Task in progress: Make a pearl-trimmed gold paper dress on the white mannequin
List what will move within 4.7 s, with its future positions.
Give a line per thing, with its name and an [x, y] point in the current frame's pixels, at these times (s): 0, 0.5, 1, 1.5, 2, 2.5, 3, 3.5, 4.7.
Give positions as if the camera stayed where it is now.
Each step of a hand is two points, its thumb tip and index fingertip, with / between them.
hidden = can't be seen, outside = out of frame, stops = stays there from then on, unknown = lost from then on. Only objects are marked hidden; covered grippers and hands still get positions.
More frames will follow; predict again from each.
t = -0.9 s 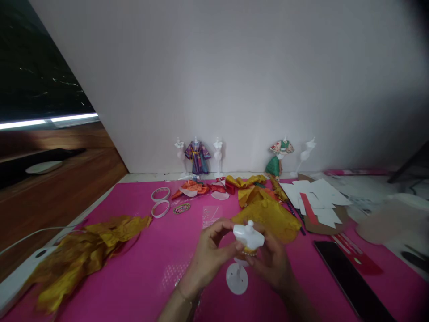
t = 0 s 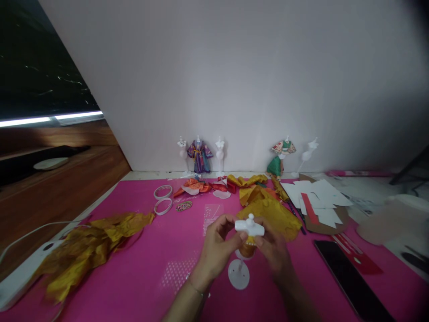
white mannequin with gold bodice: [247, 243] [248, 242] [249, 240] [247, 242] [246, 245] [247, 241] [243, 240] [236, 241] [224, 259]
left hand: [251, 235]/[241, 228] [249, 229]/[240, 226] [248, 233]/[242, 226] [247, 228]/[240, 226] [242, 223]/[241, 225] [236, 255]/[242, 250] [233, 253]/[237, 238] [229, 246]/[232, 231] [226, 242]/[223, 242]
right hand: [252, 235]/[247, 230] [254, 233]/[247, 231] [256, 230]/[251, 234] [254, 229]/[250, 234] [252, 227]/[249, 235] [252, 237]/[248, 230] [245, 239]/[242, 233] [237, 238]/[239, 241] [229, 253]/[223, 258]

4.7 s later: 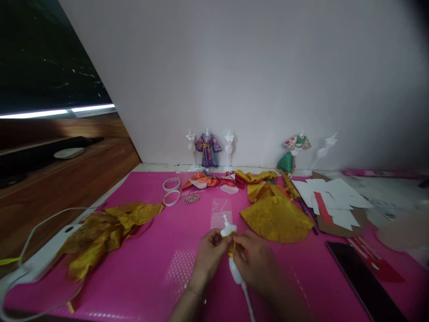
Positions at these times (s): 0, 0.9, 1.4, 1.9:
white mannequin with gold bodice: [233, 253] [239, 264] [236, 266] [237, 259]
left hand: [235, 236]/[231, 236] [240, 252]/[243, 244] [236, 252]/[237, 247] [238, 245]/[237, 238]
right hand: [238, 247]/[231, 252] [242, 254]/[237, 254] [240, 260]/[233, 259] [246, 274]/[236, 270]

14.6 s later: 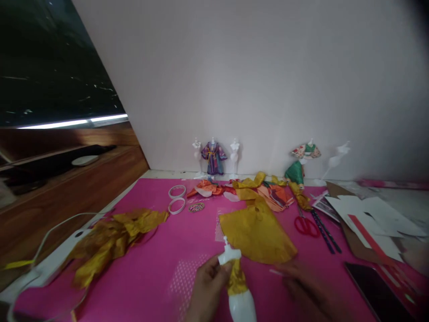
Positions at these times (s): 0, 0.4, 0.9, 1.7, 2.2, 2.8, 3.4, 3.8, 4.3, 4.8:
white mannequin with gold bodice: [237, 281] [238, 298] [238, 297] [240, 288] [238, 287] [236, 283] [235, 281] [233, 279] [235, 276] [237, 277]
small white tape strip: [276, 272] [249, 294] [243, 289] [245, 278] [243, 280] [242, 281] [239, 276] [238, 275] [240, 271] [241, 270]
left hand: [234, 262]/[237, 257] [233, 280]/[234, 262] [235, 286]/[233, 263] [241, 277]/[241, 258] [240, 281]/[241, 260] [238, 274]/[237, 256] [237, 277]/[238, 255] [233, 271]/[233, 255] [237, 269]/[237, 252] [237, 273]/[238, 253]
right hand: [287, 280]/[276, 271] [262, 300]/[254, 291] [253, 298]/[245, 303] [251, 285]/[245, 297] [251, 287]/[245, 296] [249, 287]/[244, 299] [244, 281]/[240, 292] [242, 283]/[236, 285] [247, 277]/[241, 281] [247, 275]/[239, 279]

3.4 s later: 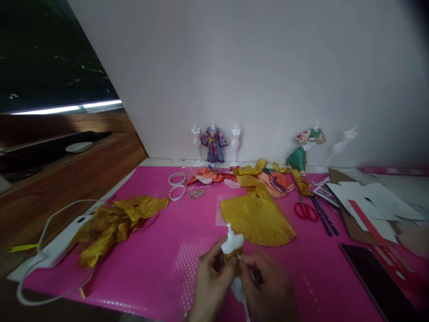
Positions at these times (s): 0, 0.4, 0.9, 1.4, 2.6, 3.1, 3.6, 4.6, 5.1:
small white tape strip: [239, 257] [237, 256] [240, 252] [241, 251] hidden [240, 257] [241, 255] [243, 250] [245, 249]
left hand: [237, 257]/[238, 237] [232, 252]/[233, 237] [237, 250]/[236, 235] [236, 254]/[238, 236] [235, 251]/[235, 232] [233, 246]/[233, 231] [235, 250]/[235, 232] [240, 252]/[239, 233] [243, 256]/[243, 236]
right hand: [244, 261]/[240, 271] [242, 262]/[236, 264] [247, 258]/[241, 261] [247, 256]/[239, 259] [242, 260]/[235, 263] [248, 262]/[242, 266] [241, 259]/[235, 264] [249, 256]/[243, 258] [254, 254]/[245, 258]

